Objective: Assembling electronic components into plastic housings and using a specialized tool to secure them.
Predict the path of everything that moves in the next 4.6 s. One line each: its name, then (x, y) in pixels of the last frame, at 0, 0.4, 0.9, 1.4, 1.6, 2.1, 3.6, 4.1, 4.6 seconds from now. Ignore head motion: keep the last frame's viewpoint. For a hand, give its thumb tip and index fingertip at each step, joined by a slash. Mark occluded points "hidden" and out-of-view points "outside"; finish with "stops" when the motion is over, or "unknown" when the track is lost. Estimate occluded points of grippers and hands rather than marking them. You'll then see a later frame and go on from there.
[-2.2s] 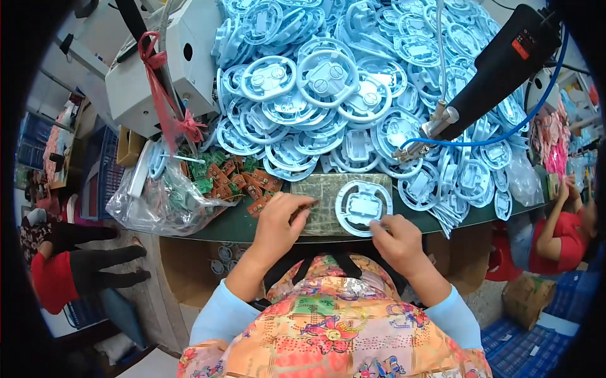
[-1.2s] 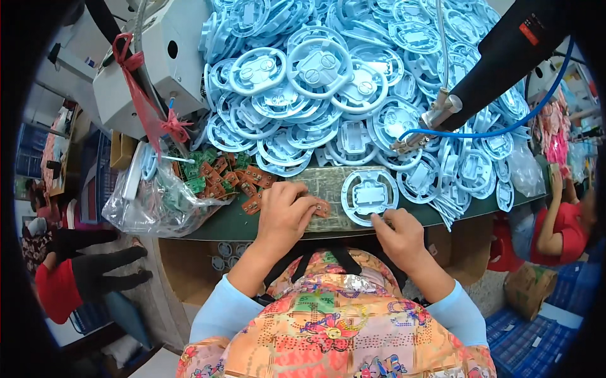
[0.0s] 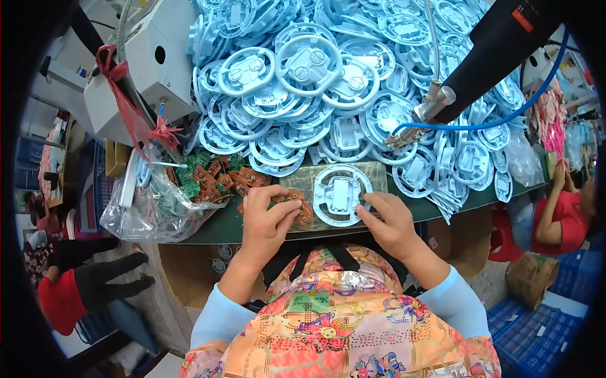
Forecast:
small brown circuit board: (298, 207) (328, 202) (332, 201) (332, 198) (326, 199) stops
thin light blue plastic rod: hidden hidden hidden hidden hidden (419, 181) (384, 205) (371, 200) (370, 198)
left hand: (299, 211)/(300, 203) (321, 206)/(330, 200) (326, 204)/(333, 199) (327, 214)/(334, 196) (320, 218)/(329, 197) (322, 219)/(329, 197) (337, 230)/(328, 198) stops
right hand: (369, 220)/(361, 207) (360, 222)/(356, 209) (359, 221)/(354, 209) (385, 215)/(383, 202) (425, 204)/(430, 187) (443, 190)/(442, 181) (388, 208)/(385, 201) (379, 206)/(375, 199) (377, 203)/(375, 197)

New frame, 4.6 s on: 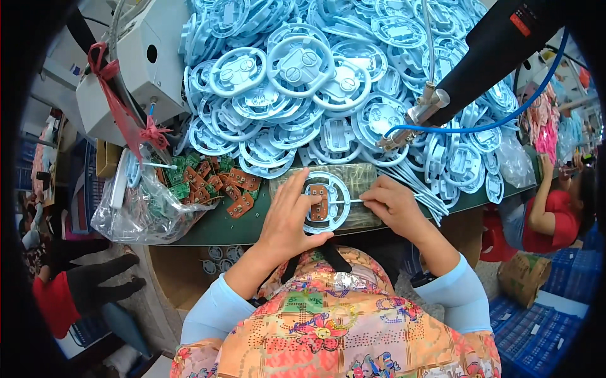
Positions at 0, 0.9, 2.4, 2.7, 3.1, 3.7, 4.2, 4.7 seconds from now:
light blue wheel-shaped housing base: (322, 201) (324, 200) (327, 200) (323, 200) (327, 202) (330, 201) (327, 186) (328, 187)
small brown circuit board: (317, 202) (320, 201) (322, 199) (319, 200) (323, 202) (325, 201) (323, 186) (324, 185)
thin light blue plastic rod: (360, 200) (377, 201) (375, 203) (375, 204) (376, 203) (377, 200) (377, 187) hidden
black electric screwdriver: (488, 64) (502, 55) (470, 79) (466, 85) (451, 57) (433, 49) (520, 108) (472, 108)
left hand: (325, 232)/(318, 200) (330, 230)/(320, 198) (320, 208)/(315, 197) (317, 206)/(315, 196) (318, 233)/(319, 203) (318, 236)/(322, 207) (324, 222)/(324, 195) (322, 220)/(323, 193)
right hand: (367, 205)/(365, 199) (481, 53)/(461, 2) (387, 96)/(390, 40) (400, 100)/(390, 35) (377, 63)/(375, 9) (368, 56)/(372, 10) (499, 75)/outside (405, 107)/(400, 40)

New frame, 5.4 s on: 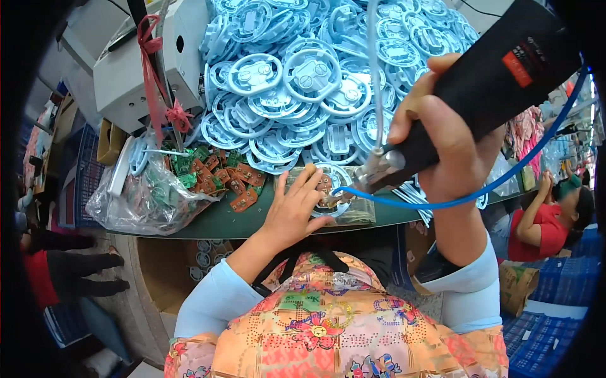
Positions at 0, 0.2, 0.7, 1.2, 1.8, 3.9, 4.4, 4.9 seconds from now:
light blue wheel-shaped housing base: (329, 191) (328, 190) (329, 191) (327, 191) (320, 205) (315, 198) (317, 212) (322, 207)
small brown circuit board: (325, 190) (325, 190) (325, 190) (323, 190) (316, 203) (314, 199) (319, 209) hidden
thin light blue plastic rod: hidden hidden hidden hidden (366, 206) (352, 200) (398, 204) (386, 199)
black electric screwdriver: (473, 96) (464, 100) (466, 104) (459, 100) (425, 25) (462, 62) stops
light blue wheel-shaped cover: (312, 74) (312, 74) (312, 74) (312, 74) (312, 74) (308, 58) (332, 200) (325, 202)
left hand: (327, 220)/(320, 196) (328, 220)/(322, 192) (327, 221)/(323, 192) (328, 220)/(322, 194) (313, 227)/(312, 203) (296, 194)/(294, 187) (301, 202)/(303, 195) (300, 200)/(303, 193)
right hand: (430, 102)/(429, 56) (409, 106)/(412, 60) (412, 111)/(415, 64) (406, 112)/(412, 69) (399, 50)/(424, 36) (299, 64)/(294, 58) (347, 188)/(351, 183) (331, 236)/(326, 174)

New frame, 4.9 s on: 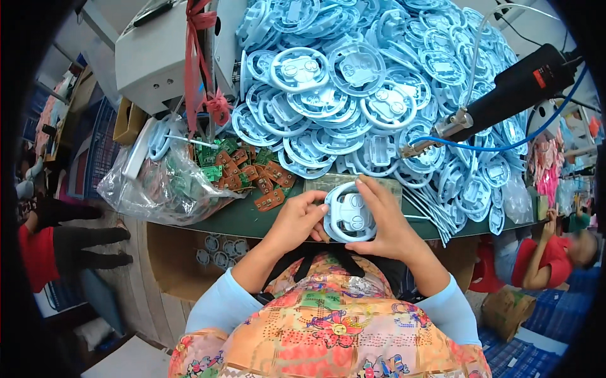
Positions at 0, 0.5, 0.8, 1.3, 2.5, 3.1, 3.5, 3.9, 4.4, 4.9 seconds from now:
light blue wheel-shaped housing base: (348, 216) (348, 217) (347, 217) (349, 216) (348, 216) (356, 189) (353, 212) stops
thin light blue plastic rod: (413, 217) (410, 216) (410, 215) (410, 215) (408, 214) (406, 183) (383, 257) stops
black electric screwdriver: (509, 96) (509, 96) (509, 96) (509, 96) (509, 96) (499, 90) (507, 66) (558, 120) (518, 107) (484, 106)
light blue wheel-shaped cover: (351, 212) (350, 214) (349, 213) (351, 212) (350, 211) (356, 199) hidden hidden hidden hidden
left hand: (327, 207)/(329, 199) (324, 207)/(330, 199) (323, 207)/(330, 199) (324, 208)/(331, 199) (334, 218)/(333, 200) (325, 208)/(331, 193) (341, 198)/(345, 183) (347, 230)/(352, 181) (350, 234)/(355, 184) (348, 236)/(338, 172)
right hand: (353, 246)/(358, 185) (347, 247)/(355, 187) (346, 247)/(352, 188) (347, 246)/(354, 189) (342, 243)/(349, 193) (484, 133)/(491, 104) (499, 72)/(475, 15) (534, 113)/(538, 75) (469, 109)/(479, 72) (448, 112)/(461, 75)

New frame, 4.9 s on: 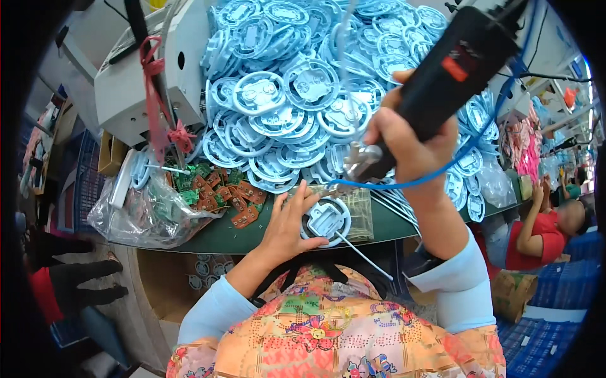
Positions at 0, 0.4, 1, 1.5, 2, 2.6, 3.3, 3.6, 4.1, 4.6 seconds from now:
light blue wheel-shaped housing base: (325, 221) (328, 220) (327, 220) (322, 213) (322, 213) (323, 204) (317, 202) stops
thin light blue plastic rod: (365, 256) (363, 253) (365, 258) (369, 232) (376, 225) (370, 207) hidden hidden hidden (365, 236)
black electric screwdriver: (431, 99) (414, 80) (388, 87) (471, 119) (468, 107) (469, 131) (435, 139) (434, 133) (427, 132) (478, 106)
left hand: (325, 243)/(306, 183) (324, 244)/(309, 192) (324, 241)/(310, 192) (327, 245)/(319, 208) (318, 238)/(318, 197) (325, 232)/(318, 191) (322, 236)/(315, 191) (325, 237)/(315, 189) (322, 237)/(314, 192) (335, 231)/(345, 208)
right hand: (390, 111)/(401, 74) (343, 111)/(360, 58) (340, 114)/(350, 65) (413, 128)/(427, 83) (420, 116)/(430, 66) (400, 143)/(421, 100) (351, 174)/(375, 109) (349, 169)/(373, 107) (361, 168)/(376, 105) (429, 114)/(442, 78)

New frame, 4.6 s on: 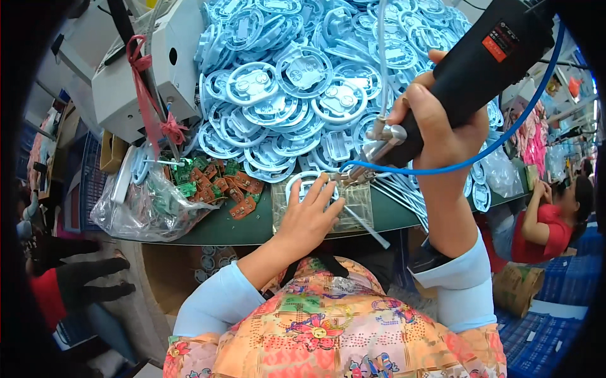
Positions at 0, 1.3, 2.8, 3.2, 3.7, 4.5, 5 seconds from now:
light blue wheel-shaped housing base: (312, 197) (261, 190) (204, 316) hidden hidden hidden hidden
thin light blue plastic rod: (365, 226) (284, 264) (232, 301) hidden hidden hidden hidden
black electric screwdriver: (469, 80) (455, 67) stops
light blue wheel-shaped cover: hidden (270, 193) (206, 319) hidden hidden hidden hidden
light blue wheel-shaped housing base: (271, 155) (271, 155) (271, 155) (269, 156) (321, 183) (342, 194) (325, 195)
small brown circuit board: (242, 208) (242, 208) (242, 208) (244, 206) (253, 206) (290, 212) (303, 198)
left hand: (333, 221)/(342, 197) (263, 217)/(256, 179) (208, 309)/(206, 299) (248, 221)/(243, 209) (261, 213)/(251, 197) (288, 219)/(290, 210) (299, 205)/(302, 196)
right hand: (414, 90)/(427, 54) (459, 117)/(468, 100) (319, 194)/(326, 187) (289, 173)/(282, 164) (343, 204)/(340, 194) (350, 230)/(344, 214) (351, 219)/(345, 207)

